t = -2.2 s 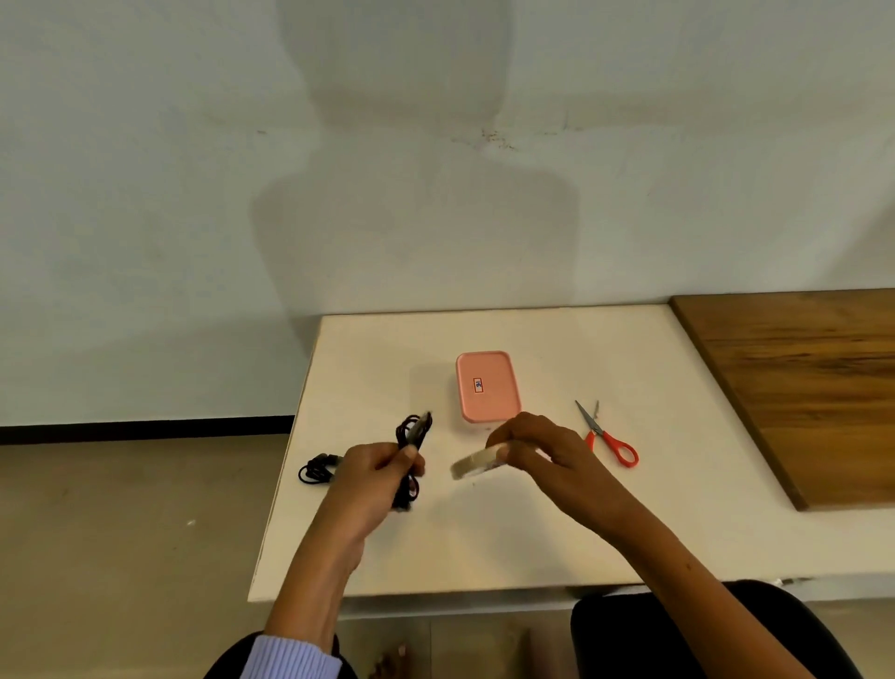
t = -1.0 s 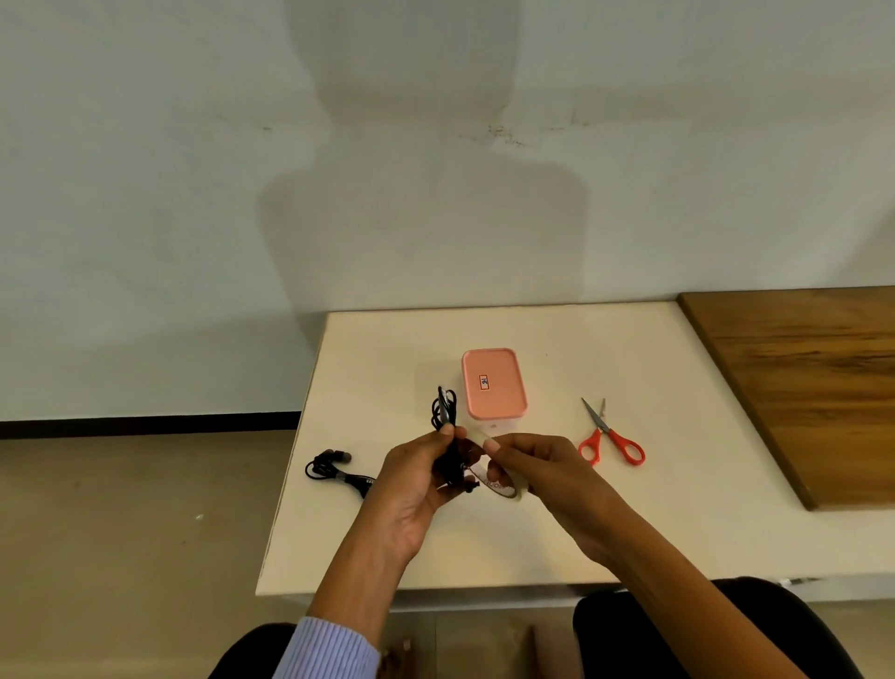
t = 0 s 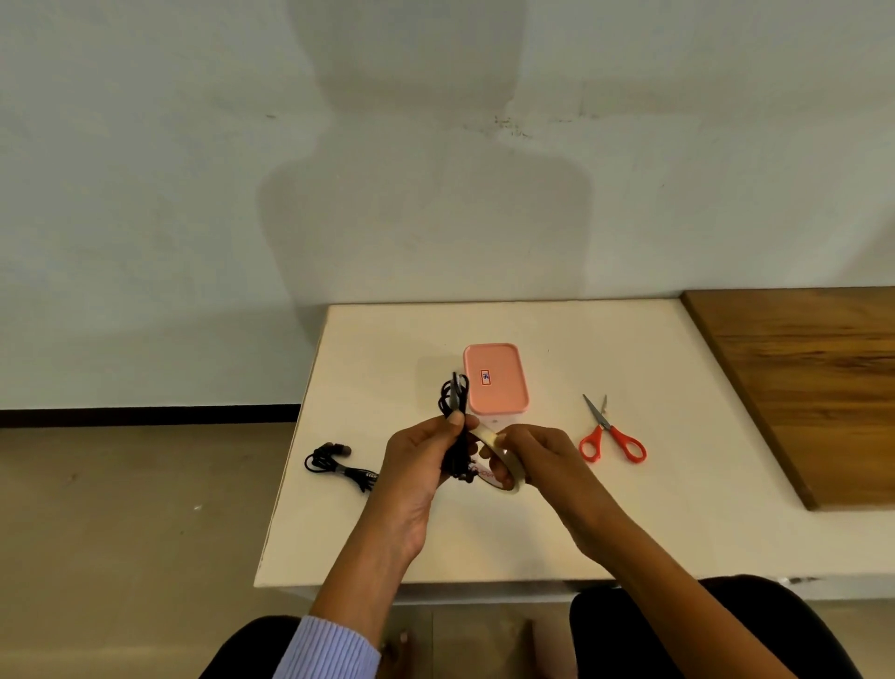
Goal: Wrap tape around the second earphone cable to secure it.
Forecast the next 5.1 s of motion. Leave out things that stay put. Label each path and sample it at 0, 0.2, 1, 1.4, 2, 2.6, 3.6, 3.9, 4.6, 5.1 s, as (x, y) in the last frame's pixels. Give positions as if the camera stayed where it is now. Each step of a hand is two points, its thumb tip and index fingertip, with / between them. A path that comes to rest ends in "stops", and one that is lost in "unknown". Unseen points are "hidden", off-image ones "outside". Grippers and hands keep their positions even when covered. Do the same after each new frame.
coiled black earphones with gray plug: (457, 428) (458, 429) (433, 422) (437, 423) (435, 423) (433, 420) (451, 422) (447, 421) (438, 415) (436, 427)
roll of clear tape: (495, 459) (491, 457) (477, 454) (480, 456) (477, 457) (476, 456) (488, 452) (488, 453) (476, 447) (473, 469)
left hand: (460, 414)/(481, 423) (459, 415)/(481, 421) (437, 409)/(455, 414) (441, 412)/(460, 417) (438, 412)/(455, 415) (436, 411)/(453, 414) (456, 413)/(472, 409) (452, 413)/(468, 408) (442, 406)/(458, 402) (442, 417)/(456, 418)
right hand: (504, 434)/(485, 467) (501, 433)/(480, 464) (490, 444)/(461, 445) (497, 437)/(469, 448) (494, 446)/(462, 446) (494, 454)/(462, 444) (502, 442)/(480, 465) (506, 441)/(483, 466) (489, 453)/(470, 437) (489, 468)/(476, 462)

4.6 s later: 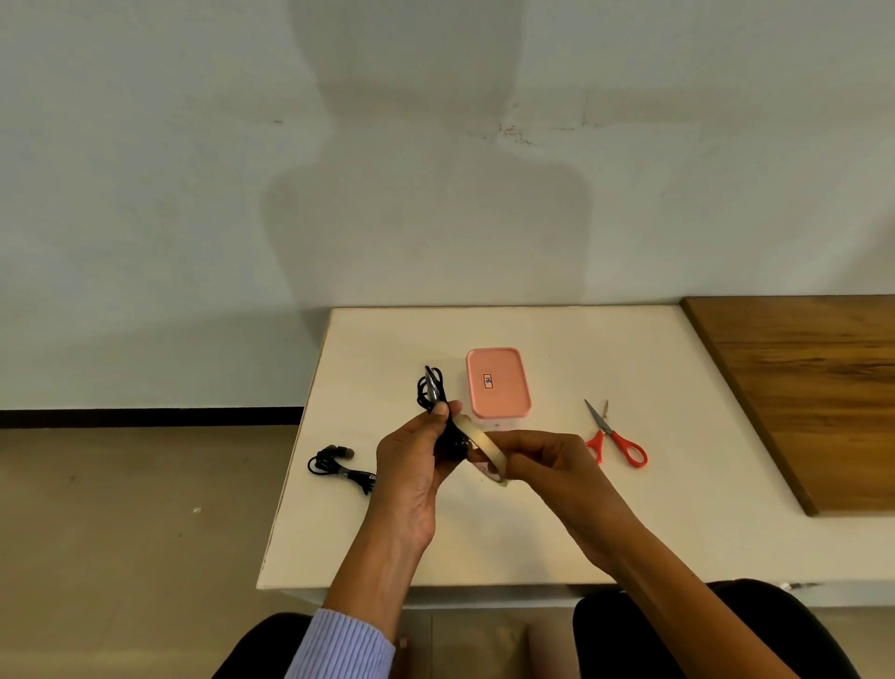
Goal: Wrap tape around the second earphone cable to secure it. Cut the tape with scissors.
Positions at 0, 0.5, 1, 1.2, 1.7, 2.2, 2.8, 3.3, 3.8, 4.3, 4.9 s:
coiled black earphones with gray plug: (442, 417) (440, 430) (438, 458) (453, 449) (482, 459) (483, 456) (458, 447) (448, 433) (497, 424) (541, 428) (538, 419)
roll of clear tape: (480, 449) (477, 471) (526, 497) (507, 510) (490, 513) (509, 506) (501, 502) (513, 507) (531, 486) (574, 530) (577, 518)
red-handled scissors: (611, 434) (611, 434) (611, 434) (611, 434) (611, 434) (611, 434) (611, 434) (611, 434) (611, 434) (606, 444) (588, 474)
left hand: (446, 409)/(462, 405) (445, 419)/(460, 421) (442, 443)/(456, 461) (453, 433)/(480, 448) (484, 439)/(513, 455) (486, 436)/(513, 436) (461, 427)/(487, 449) (447, 415)/(475, 433) (499, 402)/(532, 423) (542, 409)/(582, 431) (539, 403)/(574, 417)
right hand: (493, 456)/(474, 439) (493, 470)/(480, 465) (515, 448)/(504, 445) (515, 454)/(505, 447) (503, 451)/(496, 437) (503, 449)/(498, 439) (511, 468)/(496, 438) (512, 480)/(504, 462) (543, 478)/(536, 472) (588, 482)/(592, 453) (598, 489)/(607, 466)

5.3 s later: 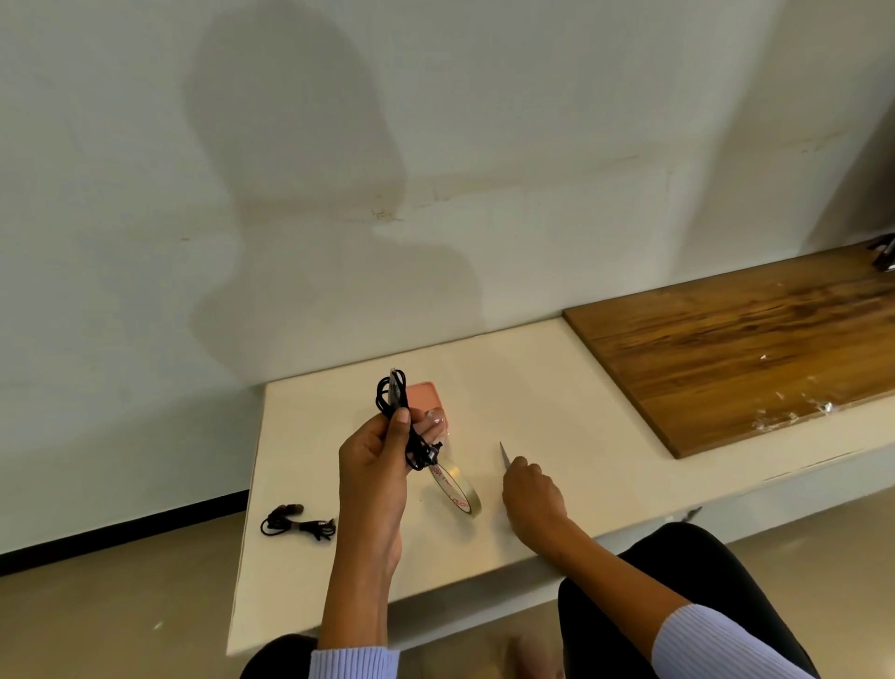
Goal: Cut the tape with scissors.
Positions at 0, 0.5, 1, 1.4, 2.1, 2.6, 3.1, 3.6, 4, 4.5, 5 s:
coiled black earphones with gray plug: (406, 421) (396, 419) (395, 414) (405, 415) (411, 415) (377, 424) (360, 434) (365, 441) (368, 445) (367, 448) (389, 470)
roll of clear tape: (454, 487) (448, 482) (432, 478) (461, 469) (460, 466) (456, 473) (470, 482) (470, 482) (470, 482) (471, 482) (493, 461)
red-handled scissors: (510, 468) (489, 469) (451, 505) (450, 477) (458, 471) (480, 468) (504, 453) (516, 444) (518, 438) stops
left hand: (405, 411)/(430, 412) (396, 408)/(420, 410) (396, 404)/(419, 405) (406, 403)/(429, 403) (411, 405)/(435, 402) (379, 415)/(399, 411) (358, 424)/(377, 424) (364, 431)/(384, 432) (368, 436)/(386, 434) (369, 440)/(385, 440) (389, 458)/(408, 462)
right hand: (513, 491)/(519, 470) (510, 478)/(502, 477) (462, 481)/(413, 529) (461, 461)/(406, 494) (457, 458)/(428, 491) (467, 463)/(450, 484) (487, 459)/(505, 466) (515, 449)/(527, 441) (532, 449)/(531, 449) (481, 498)/(498, 484) (482, 459)/(490, 476)

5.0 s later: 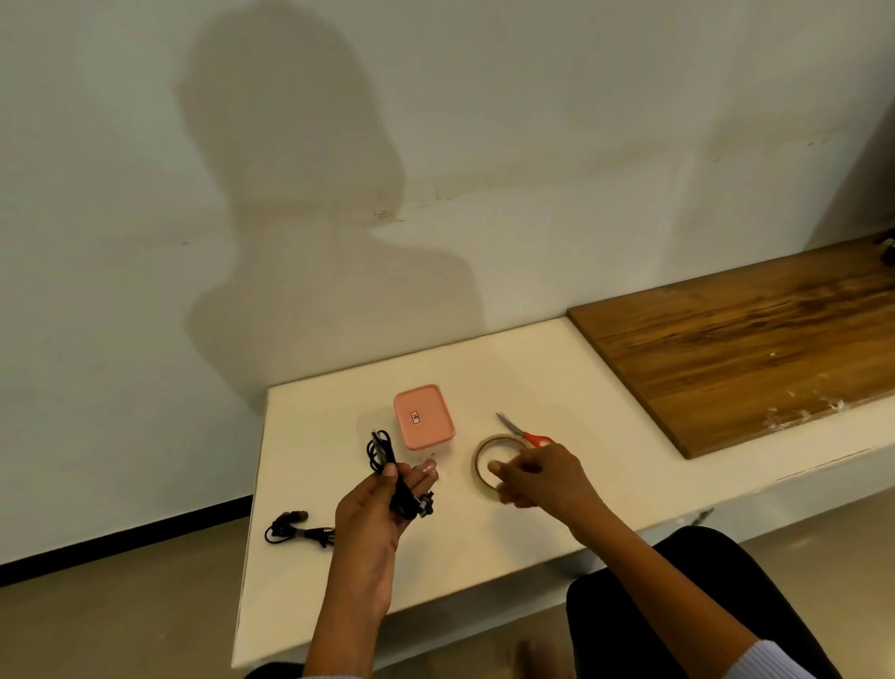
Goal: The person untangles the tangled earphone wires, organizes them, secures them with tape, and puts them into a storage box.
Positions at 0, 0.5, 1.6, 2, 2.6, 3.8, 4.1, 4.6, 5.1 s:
coiled black earphones with gray plug: (396, 476) (397, 480) (389, 481) (399, 484) (424, 493) (432, 487) stops
left hand: (396, 464)/(415, 468) (397, 467)/(419, 472) (387, 467)/(409, 477) (393, 471)/(417, 478) (429, 482)/(447, 485) (429, 463)/(458, 485) (442, 472)/(457, 450) (432, 472)/(457, 485) (423, 466)/(447, 487)
right hand: (490, 463)/(498, 480) (437, 479)/(447, 472) (433, 487)/(429, 483) (432, 477)/(430, 475) (424, 486)/(429, 486) (439, 487)/(432, 481) (440, 488)/(429, 494) (439, 484)/(420, 486) (440, 484)/(440, 488)

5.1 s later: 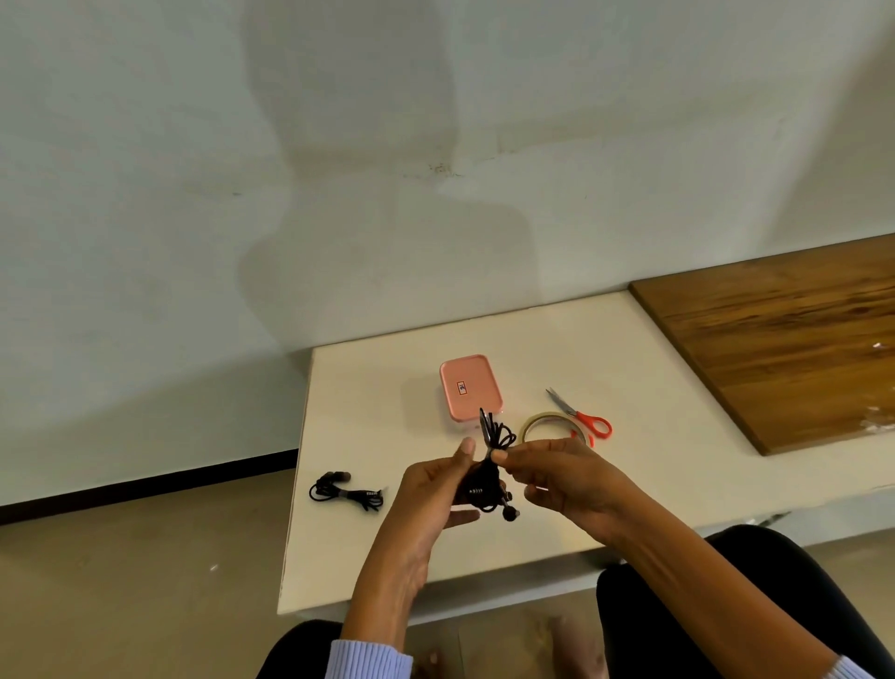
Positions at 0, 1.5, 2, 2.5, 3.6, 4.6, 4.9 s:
coiled black earphones with gray plug: (489, 463) (485, 459) (478, 453) (472, 459) (487, 457) stops
left hand: (476, 440)/(499, 464) (480, 450)/(502, 462) (473, 436)/(498, 467) (470, 440)/(486, 472) (492, 451)/(492, 467) (479, 433)/(502, 464) (479, 435)/(506, 471)
right hand: (493, 461)/(491, 464) (490, 454)/(482, 458) stops

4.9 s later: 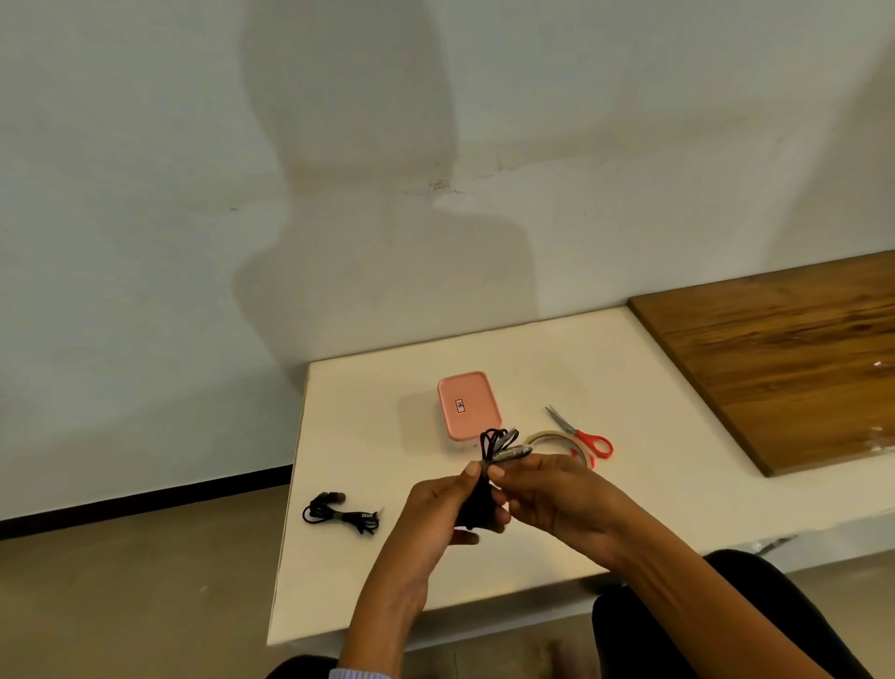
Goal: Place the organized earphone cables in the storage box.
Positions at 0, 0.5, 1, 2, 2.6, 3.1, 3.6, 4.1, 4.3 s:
coiled black earphones with gray plug: (485, 476) (491, 459) (493, 464) (482, 456) (365, 473) (361, 482) stops
storage box with pink lid: (470, 406) (470, 406) (470, 406) (470, 406) (470, 406) (462, 403) (459, 490) (450, 494) (447, 493)
left hand: (477, 458)/(505, 496) (485, 459)/(506, 484) (489, 458)/(506, 477) (436, 448)/(460, 468) (306, 491)/(327, 484) (355, 486)/(378, 482) (420, 479)/(442, 499) (411, 471)/(439, 495) (404, 472)/(434, 493)
right hand: (488, 473)/(477, 477) (496, 461)/(481, 467) (489, 462)/(494, 465) (487, 458)/(481, 457) (356, 470)/(358, 467) (431, 422)/(448, 389) (447, 596)/(459, 487) (428, 525)/(446, 459) (427, 519)/(444, 456)

